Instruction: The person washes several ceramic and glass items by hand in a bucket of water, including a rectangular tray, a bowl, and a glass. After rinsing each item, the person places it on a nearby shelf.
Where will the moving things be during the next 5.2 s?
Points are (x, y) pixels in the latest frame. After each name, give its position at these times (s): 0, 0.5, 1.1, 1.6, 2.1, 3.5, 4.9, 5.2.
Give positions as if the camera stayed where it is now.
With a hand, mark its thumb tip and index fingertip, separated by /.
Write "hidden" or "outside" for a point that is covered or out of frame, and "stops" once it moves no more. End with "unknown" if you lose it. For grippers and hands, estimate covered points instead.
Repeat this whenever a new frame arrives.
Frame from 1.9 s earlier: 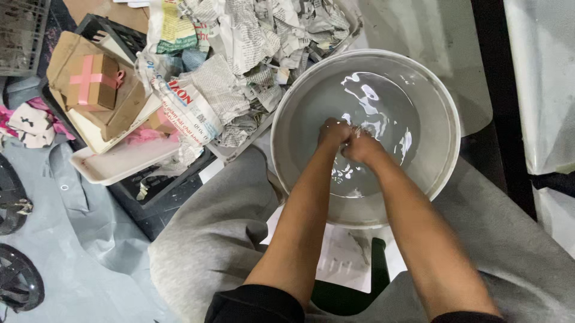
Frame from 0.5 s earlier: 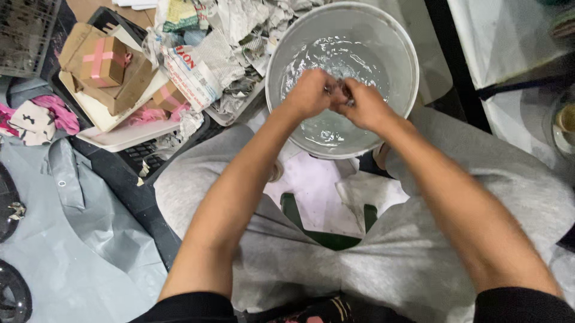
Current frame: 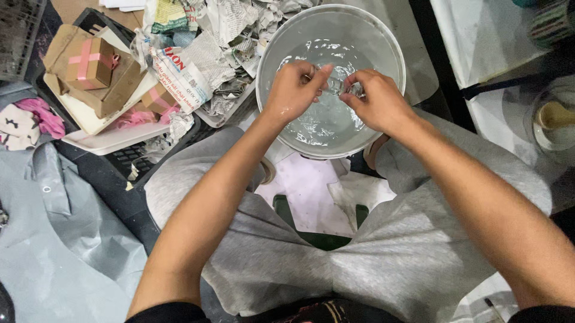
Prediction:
small clear glass: (340, 86) (349, 76) (331, 91) (324, 99) (328, 74) (335, 63) hidden hidden
left hand: (330, 66)/(322, 85) (321, 63)/(309, 63) (321, 55)/(324, 59) (333, 61)/(342, 70) (319, 49)/(317, 68) (327, 58)/(339, 66) (300, 133)/(306, 125) (300, 129)/(308, 119)
right hand: (342, 98)/(349, 86) (350, 89)/(352, 67) (319, 96)/(323, 95) (321, 83)/(315, 94) (338, 74)/(338, 73) (332, 76)/(332, 76) (331, 127)/(326, 122) (333, 124)/(330, 121)

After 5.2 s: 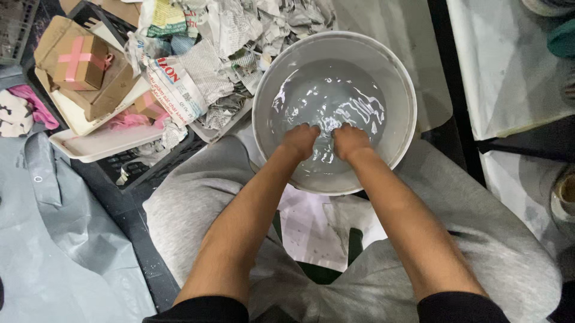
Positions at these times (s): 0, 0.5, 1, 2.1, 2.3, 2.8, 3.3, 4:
small clear glass: hidden (333, 125) (324, 108) (327, 108) (327, 108) (319, 111) (316, 119) hidden
small clear glass: hidden (340, 127) (348, 136) (341, 127) (347, 129) (367, 122) (361, 134) hidden
left hand: (305, 145)/(314, 136) (333, 132)/(339, 105) (328, 101)/(328, 90) (330, 94)/(339, 102) (327, 83)/(341, 99) (329, 118)/(323, 100) (317, 125)/(320, 112) (317, 129)/(322, 129)
right hand: (340, 144)/(337, 140) (331, 138)/(333, 123) (333, 157)/(346, 103) (326, 147)/(329, 129) (325, 139)/(345, 127) (353, 136)/(364, 124) (333, 149)/(348, 147) (344, 160)/(352, 151)

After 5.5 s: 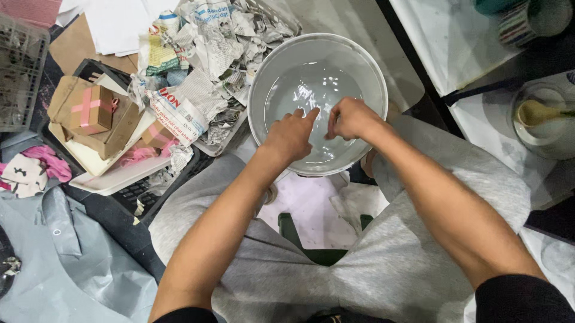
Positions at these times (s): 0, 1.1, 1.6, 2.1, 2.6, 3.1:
small clear glass: hidden (307, 109) (314, 107) (396, 84) outside hidden
small clear glass: hidden (346, 112) (330, 107) (424, 89) (558, 249) hidden
left hand: (307, 149)/(317, 109) (315, 111)/(308, 107) (324, 122)/(316, 93) (411, 101)/(408, 71) (571, 231)/outside (540, 222)/(562, 207)
right hand: (328, 143)/(333, 136) (335, 128)/(338, 92) (329, 126)/(320, 96) (430, 100)/(427, 85) (524, 229)/(566, 236) (498, 204)/(506, 203)

